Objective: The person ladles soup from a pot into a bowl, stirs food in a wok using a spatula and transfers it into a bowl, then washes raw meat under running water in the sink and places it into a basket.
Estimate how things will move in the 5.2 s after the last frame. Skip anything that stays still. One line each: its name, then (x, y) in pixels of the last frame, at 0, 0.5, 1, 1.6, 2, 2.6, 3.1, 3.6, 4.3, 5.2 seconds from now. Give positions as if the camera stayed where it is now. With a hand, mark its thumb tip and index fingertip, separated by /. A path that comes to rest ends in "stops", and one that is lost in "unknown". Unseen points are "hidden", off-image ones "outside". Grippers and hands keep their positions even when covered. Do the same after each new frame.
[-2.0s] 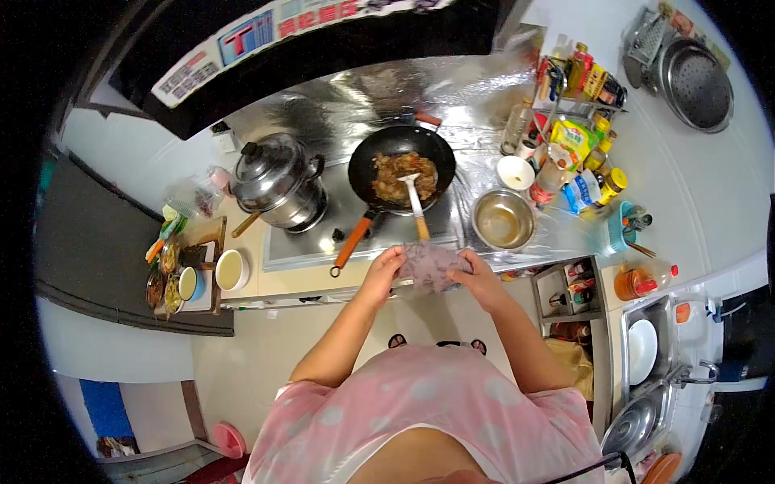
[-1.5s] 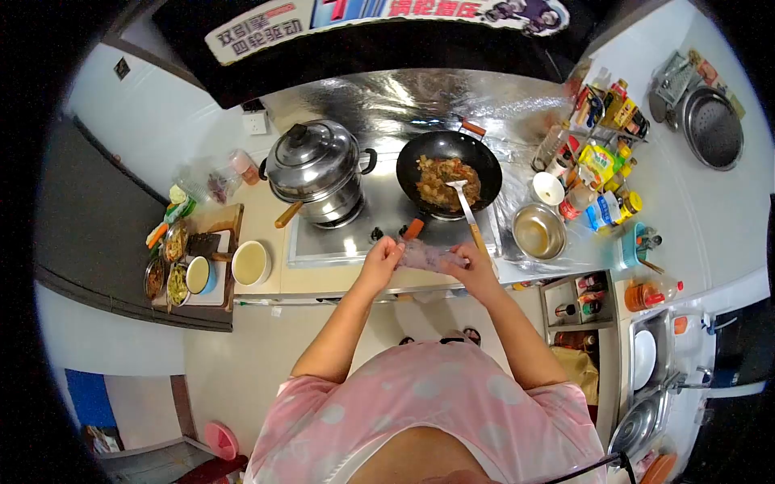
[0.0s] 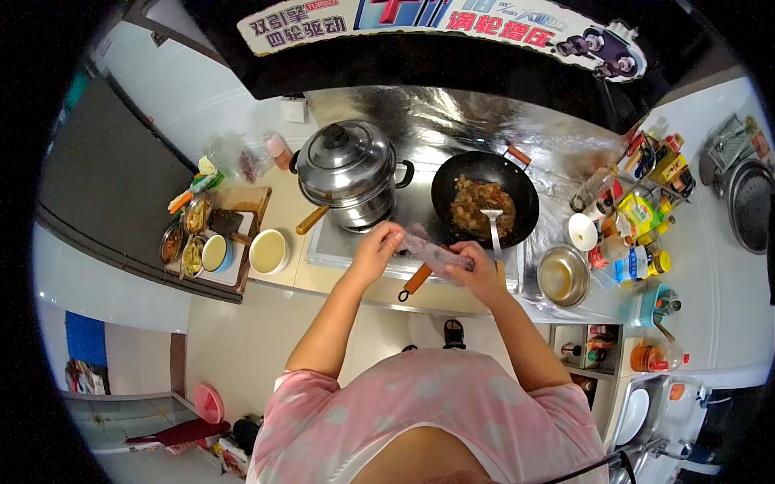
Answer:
mauve dishcloth: (432, 254) (444, 261) (443, 263) (440, 261) (438, 263) (443, 261) (444, 265) (442, 261) stops
slotted spatula with wooden handle: (496, 244) (496, 237) (514, 234) (502, 233) (506, 237) (506, 237) (533, 222) (540, 224) (501, 225) (574, 281)
stainless steel bowl: (562, 276) (562, 276) (562, 276) (562, 276) (556, 272) (546, 261) stops
left hand: (402, 238)/(404, 235) (441, 250)/(430, 234) (447, 262)/(445, 252) (443, 265)/(444, 258) (441, 265)/(445, 257) (447, 265)/(451, 255) (453, 258)/(453, 266) (450, 257)/(446, 264) (448, 261)/(450, 266) (446, 263)/(441, 265)
right hand: (451, 265)/(458, 260) (484, 269)/(491, 254) (525, 274)/(530, 257) (536, 263)/(538, 249) (574, 285)/(576, 290) (537, 262)/(544, 249) (554, 250)/(557, 240) (562, 229)/(570, 235) (519, 250)/(517, 245) (579, 323)/(589, 309)

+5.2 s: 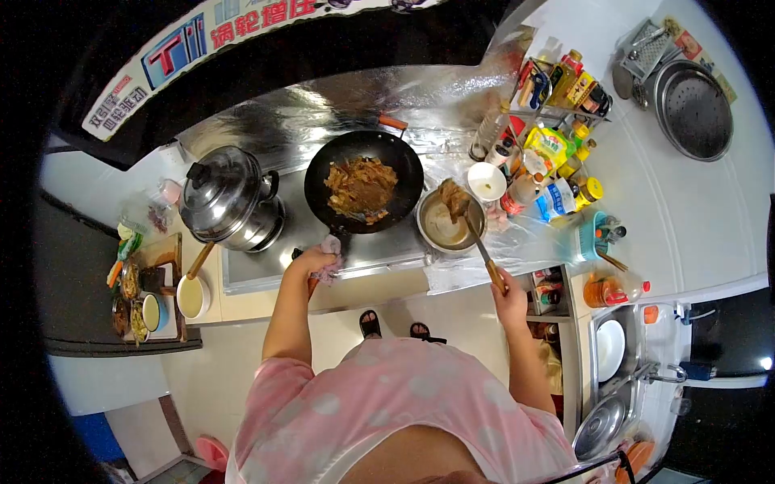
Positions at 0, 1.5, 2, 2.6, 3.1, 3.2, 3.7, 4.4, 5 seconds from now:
mauve dishcloth: (328, 257) (341, 260) (390, 264) (426, 278) (425, 277) (423, 277) (428, 276) (428, 267) (428, 264)
slotted spatula with wooden handle: (477, 240) (396, 191) (444, 205) (482, 207) (497, 215) (500, 212) (495, 195) (494, 230) (508, 230)
black wok with orange handles: (363, 181) (358, 179) (398, 166) (431, 179) (427, 181) (424, 180) (437, 177) (444, 173) (451, 172)
brown stir-fried food: (361, 189) (357, 186) (390, 173) (434, 204) (431, 212) (434, 211) (439, 217) (445, 220) (455, 221)
left hand: (336, 259)/(334, 261) (350, 256)/(350, 259) (403, 262)/(399, 260) (438, 273)/(433, 269) (433, 274)/(429, 268) (431, 275)/(426, 269) (434, 274)/(430, 264) (436, 265)/(427, 256) (438, 265)/(422, 251)
right hand: (493, 285)/(502, 267) (414, 222)/(417, 207) (497, 227)/(485, 215) (522, 238)/(517, 223) (532, 242)/(526, 229) (535, 243)/(531, 229) (528, 231)/(526, 216) (535, 255)/(529, 242) (551, 251)/(544, 241)

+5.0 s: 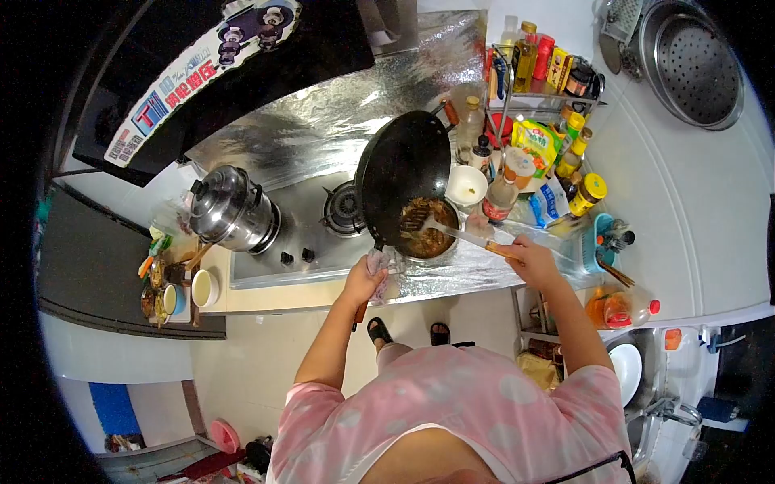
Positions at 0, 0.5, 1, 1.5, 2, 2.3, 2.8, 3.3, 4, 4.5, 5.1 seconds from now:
mauve dishcloth: (378, 270) (373, 269) (369, 265) (354, 263) (322, 261) (315, 259) (312, 265) (306, 261) (273, 247) (354, 287) (352, 283)
slotted spatula with wooden handle: (463, 236) (473, 236) (476, 222) (459, 219) (373, 214) (344, 212) (329, 221) (335, 230) (337, 221) (341, 234) (341, 234)
black wok with orange handles: (402, 177) (397, 173) (390, 169) (367, 173) (333, 185) (331, 192) (332, 193) (326, 192) (338, 189) stops
stainless steel bowl: (429, 230) (429, 230) (429, 230) (429, 230) (429, 230) (429, 230) (429, 230) (429, 230) (429, 230) (426, 227) (419, 248)
brown stir-fried food: (426, 227) (426, 230) (426, 230) (426, 230) (426, 230) (426, 230) (426, 230) (426, 230) (426, 230) (425, 229) (419, 249)
left hand: (386, 271)/(375, 256) (381, 269)/(367, 253) (375, 265)/(364, 254) (359, 263)/(358, 257) (315, 258)/(322, 255) (304, 254)/(313, 256) (302, 256)/(307, 268) (296, 253)/(299, 264) (249, 240)/(257, 237) (343, 291)/(339, 275) (334, 329)/(334, 323)
right hand: (510, 260)/(500, 247) (518, 259)/(509, 245) (522, 250)/(515, 239) (507, 249)/(506, 239) (413, 256)/(416, 245) (380, 259)/(384, 249) (353, 261)/(358, 252) (356, 275)/(363, 265) (351, 263)/(352, 249) (431, 256)/(428, 264) (435, 274)/(434, 279)

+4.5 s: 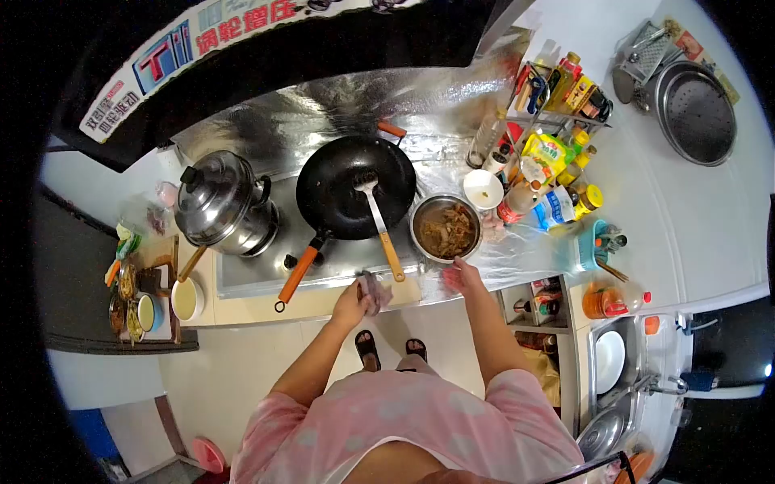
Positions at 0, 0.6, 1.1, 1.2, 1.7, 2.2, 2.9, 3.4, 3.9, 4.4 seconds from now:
stainless steel bowl: (446, 229) (444, 250) (352, 348) (320, 364) (183, 330) (172, 243) (184, 245) stops
brown stir-fried food: (446, 231) (445, 251) (354, 350) (322, 366) (184, 334) (173, 244) (184, 248) stops
left hand: (370, 298)/(362, 279) (357, 338)/(356, 331) (283, 373)/(285, 376) (259, 385)/(265, 389) (188, 404)/(201, 402) (151, 348)/(162, 348) (152, 314)/(156, 313) (223, 361)/(225, 359) (395, 453)/(395, 451) (512, 461)/(511, 458)
right hand: (455, 258)/(449, 265) (463, 276)/(461, 281) (388, 359)/(393, 362) (356, 374)/(360, 377) (204, 339)/(210, 344) (181, 249)/(183, 256) (193, 258)/(194, 264) (241, 380)/(242, 374) outside outside

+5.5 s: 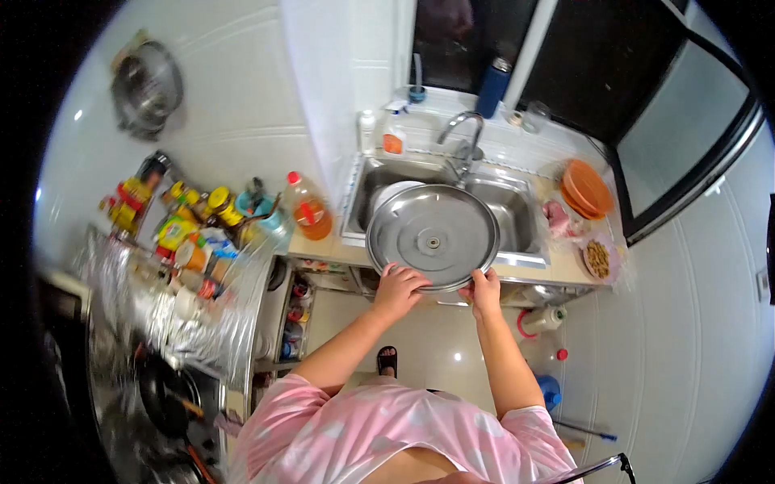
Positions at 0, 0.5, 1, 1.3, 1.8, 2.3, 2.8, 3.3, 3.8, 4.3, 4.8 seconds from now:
steel wok lid with wooden knob: (432, 238) (249, 326) (165, 401) (156, 404) (162, 399) (157, 388) stops
left hand: (422, 296)/(426, 283) (235, 371)/(240, 366) (166, 439)/(163, 432) (163, 444)/(160, 441) (161, 439)/(157, 434) (164, 416)/(160, 409) (322, 358)/(325, 359) (436, 263)/(435, 264) (454, 209)/(452, 212) (482, 203)/(480, 206) (532, 201)/(531, 207)
right hand: (472, 270)/(474, 268) (302, 348)/(304, 315) (167, 400)/(163, 385) (145, 404)/(140, 392) (148, 400)/(143, 392) (169, 411)/(169, 402) (374, 375)/(371, 368) (492, 288)/(491, 283) (531, 230)/(545, 225) (549, 213)/(562, 204) (561, 210)/(563, 207)

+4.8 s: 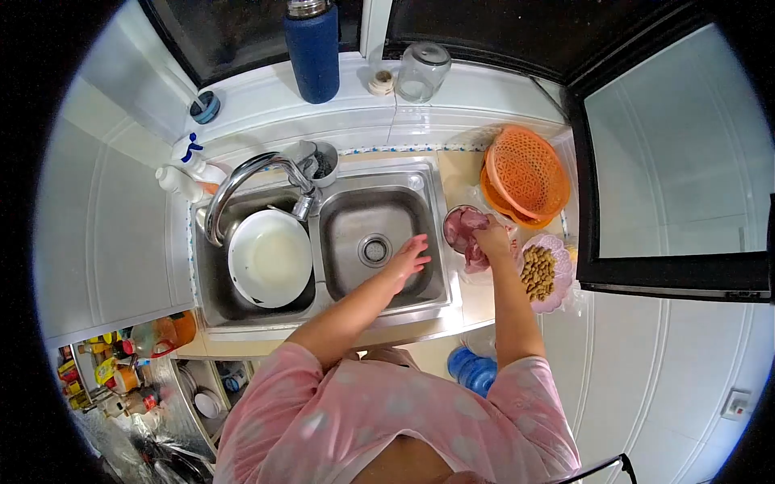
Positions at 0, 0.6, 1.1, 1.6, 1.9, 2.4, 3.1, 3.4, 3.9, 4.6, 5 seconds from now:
piece of raw pink meat: (469, 234) (491, 235) (319, 267) (265, 253) (265, 253) (265, 253) (265, 253) (265, 253) (265, 253) (268, 255) (275, 261)
chrome gooseneck faucet: (254, 167) (254, 167) (254, 167) (254, 167) (254, 167) (253, 175) (295, 173) (293, 173) (292, 173) (304, 179) (304, 179)
left hand: (421, 240)/(425, 237) (431, 234)/(434, 229) (274, 268)/(303, 267) (240, 276)/(249, 274) (243, 276)/(252, 275) (239, 270)/(248, 269) (238, 275)/(247, 274) (240, 274)/(249, 272) (238, 271)/(247, 270) (239, 268)/(246, 268) (260, 243)/(266, 244)
right hand: (477, 231)/(483, 218) (500, 240)/(503, 224) (317, 268)/(313, 250) (270, 257)/(272, 244) (224, 242)/(234, 251) (243, 211)/(247, 201) (269, 208)/(280, 210) (268, 213)/(280, 214) (270, 216)/(277, 213) (252, 245)/(264, 224) (271, 240)/(272, 243)

